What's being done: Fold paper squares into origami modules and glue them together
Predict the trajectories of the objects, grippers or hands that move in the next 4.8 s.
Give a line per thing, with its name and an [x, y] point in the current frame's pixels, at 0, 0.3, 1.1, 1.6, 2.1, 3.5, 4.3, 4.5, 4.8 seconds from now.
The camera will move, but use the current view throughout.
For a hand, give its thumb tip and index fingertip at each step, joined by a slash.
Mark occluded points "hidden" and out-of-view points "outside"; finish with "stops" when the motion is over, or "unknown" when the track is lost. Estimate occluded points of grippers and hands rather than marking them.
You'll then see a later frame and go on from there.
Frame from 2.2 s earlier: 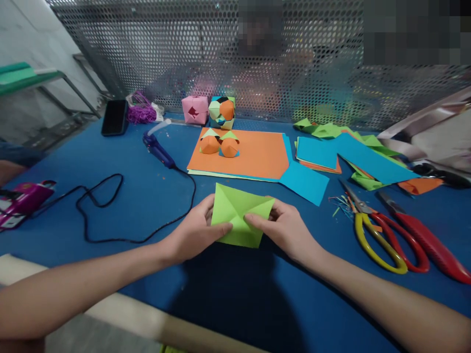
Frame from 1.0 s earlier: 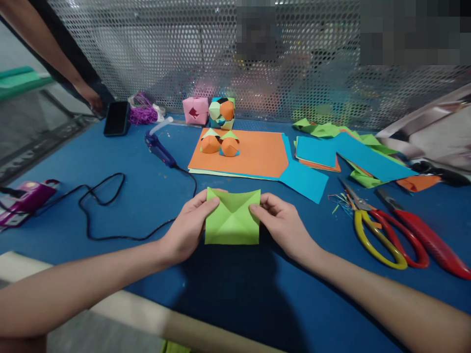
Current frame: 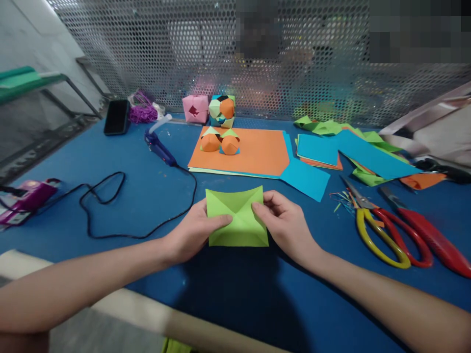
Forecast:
lime green creased paper square: [236, 217] [235, 217] [238, 221] [241, 223] [246, 221] [244, 209] stops
left hand: [237, 218]/[240, 199] [236, 217]/[241, 201] [227, 201]/[230, 200] [236, 201]/[233, 205] [250, 200]/[243, 203] [243, 210]/[248, 191] [244, 213]/[251, 194] stops
right hand: [252, 204]/[253, 208] [251, 205]/[252, 210] [250, 204]/[253, 211] [250, 205]/[251, 211] [255, 203]/[250, 209] [262, 194]/[259, 201] [259, 197]/[257, 203] stops

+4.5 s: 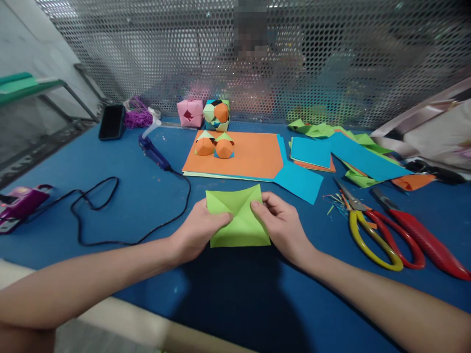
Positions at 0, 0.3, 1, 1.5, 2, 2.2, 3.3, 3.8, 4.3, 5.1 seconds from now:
lime green creased paper square: [237, 217] [237, 217] [238, 219] [237, 218] [238, 214] [238, 216] [242, 234] [234, 228] [237, 235] [238, 228]
left hand: [237, 217]/[244, 199] [237, 214]/[243, 200] [235, 219]/[233, 198] [233, 215]/[232, 201] [223, 198]/[222, 194] [226, 196]/[228, 193] [240, 214]/[244, 219] [236, 210]/[235, 216] [237, 212]/[238, 217] [232, 222]/[242, 216]
right hand: [250, 201]/[249, 207] [251, 202]/[248, 208] [248, 206]/[246, 208] [247, 207]/[246, 209] [249, 203]/[249, 204] [249, 201]/[248, 205] [242, 218]/[248, 222] [238, 225]/[242, 218] [247, 218]/[243, 221] [247, 214]/[245, 218]

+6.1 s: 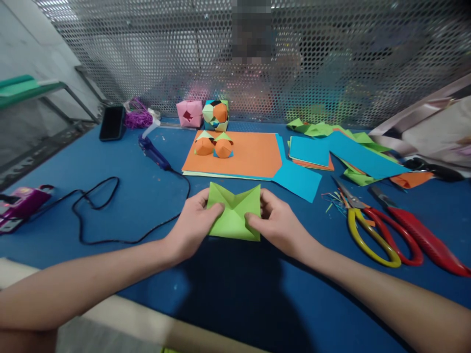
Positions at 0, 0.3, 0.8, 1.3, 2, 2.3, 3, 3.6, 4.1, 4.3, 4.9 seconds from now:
left hand: [227, 207]/[229, 202] [233, 213]/[229, 199] [231, 213]/[225, 196] [233, 212]/[234, 201] [214, 186]/[215, 186] [216, 193]/[214, 193] [223, 207]/[219, 209] [233, 232]/[232, 239] [240, 247]/[237, 257] [240, 242]/[238, 248] [233, 201]/[228, 190]
right hand: [248, 218]/[244, 204] [247, 220]/[242, 206] [243, 222]/[239, 209] [243, 221]/[240, 208] [250, 211]/[248, 199] [250, 211]/[249, 199] [251, 208]/[251, 191] [242, 237]/[238, 247] [255, 239]/[261, 254] [275, 215]/[289, 230] [280, 223]/[267, 210]

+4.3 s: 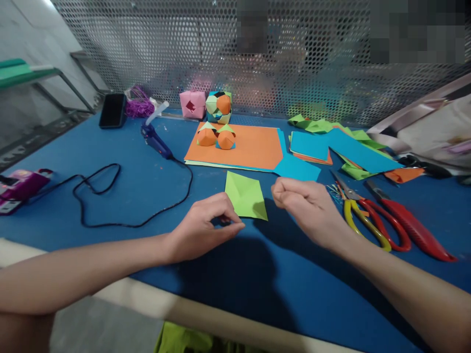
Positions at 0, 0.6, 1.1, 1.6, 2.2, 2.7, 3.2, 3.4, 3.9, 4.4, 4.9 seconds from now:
lime green creased paper square: [244, 196] [244, 196] [246, 199] [247, 202] [248, 197] [246, 195] [249, 197] [249, 198] [250, 198] [251, 199] [254, 208]
left hand: [243, 224]/[241, 230] [236, 187]/[231, 178] [240, 191]/[238, 189] [247, 202]/[245, 191] [252, 206]/[240, 187] [253, 211]/[241, 187] [253, 219]/[246, 187] [253, 222]/[246, 187] [255, 221]/[246, 189] [245, 205]/[237, 184] [250, 210]/[249, 196]
right hand: [279, 198]/[292, 210] [282, 209]/[269, 198] [254, 196]/[256, 176] [250, 196]/[251, 190] [273, 187]/[278, 169] [257, 211]/[251, 217] [258, 219]/[256, 230] [258, 223]/[258, 230] [261, 229]/[260, 230] [333, 172]/[336, 164] [267, 197]/[262, 201]

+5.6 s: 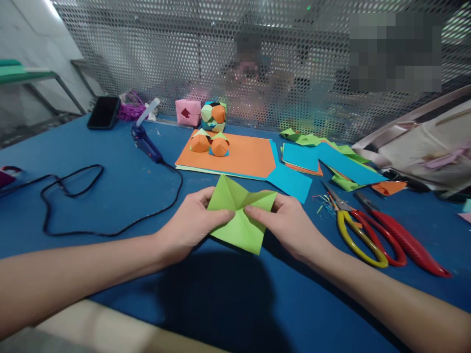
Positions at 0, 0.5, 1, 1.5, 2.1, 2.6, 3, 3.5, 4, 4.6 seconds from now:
lime green creased paper square: [240, 213] [234, 214] [233, 212] [236, 212] [237, 214] [236, 217] [234, 216] [234, 216] [237, 221] [238, 226]
left hand: [238, 213]/[238, 201] [234, 215]/[233, 203] [233, 210]/[233, 202] [231, 212]/[235, 202] [231, 212]/[236, 203] [232, 214]/[234, 207] [232, 215]/[231, 207] [233, 209]/[233, 206] [235, 205]/[235, 213] [236, 210]/[238, 217]
right hand: [244, 209]/[243, 207] [240, 214]/[242, 216] [240, 210]/[238, 209] [240, 205]/[237, 206] [241, 206]/[238, 208] [241, 209]/[238, 211] [239, 211]/[237, 214] [247, 203]/[245, 206] [245, 207]/[250, 211] [243, 212]/[241, 213]

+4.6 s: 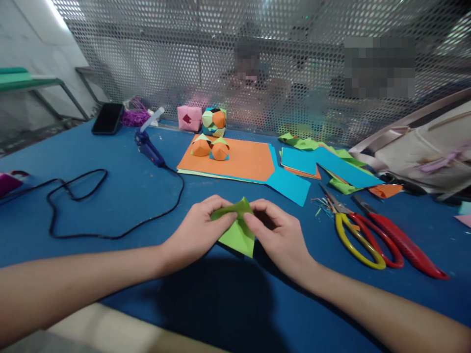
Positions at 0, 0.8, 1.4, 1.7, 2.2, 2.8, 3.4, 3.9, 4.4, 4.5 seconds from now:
lime green creased paper square: [238, 228] [227, 233] [227, 237] [230, 235] [230, 231] [235, 236] [236, 239] [235, 241] stops
left hand: [237, 213]/[239, 220] [231, 207]/[229, 215] [231, 209]/[230, 216] [234, 210]/[233, 216] [234, 213]/[233, 220] [237, 218]/[235, 222] [230, 222]/[236, 220] [231, 220]/[237, 223] [235, 229]/[236, 224] [235, 227]/[235, 221]
right hand: [244, 215]/[241, 216] [239, 216]/[238, 226] [233, 226]/[236, 230] [236, 224]/[236, 228] [238, 222]/[237, 227] [242, 220]/[237, 220] [248, 220]/[238, 225] [250, 225]/[236, 232] [246, 231]/[231, 234] [246, 232]/[229, 232]

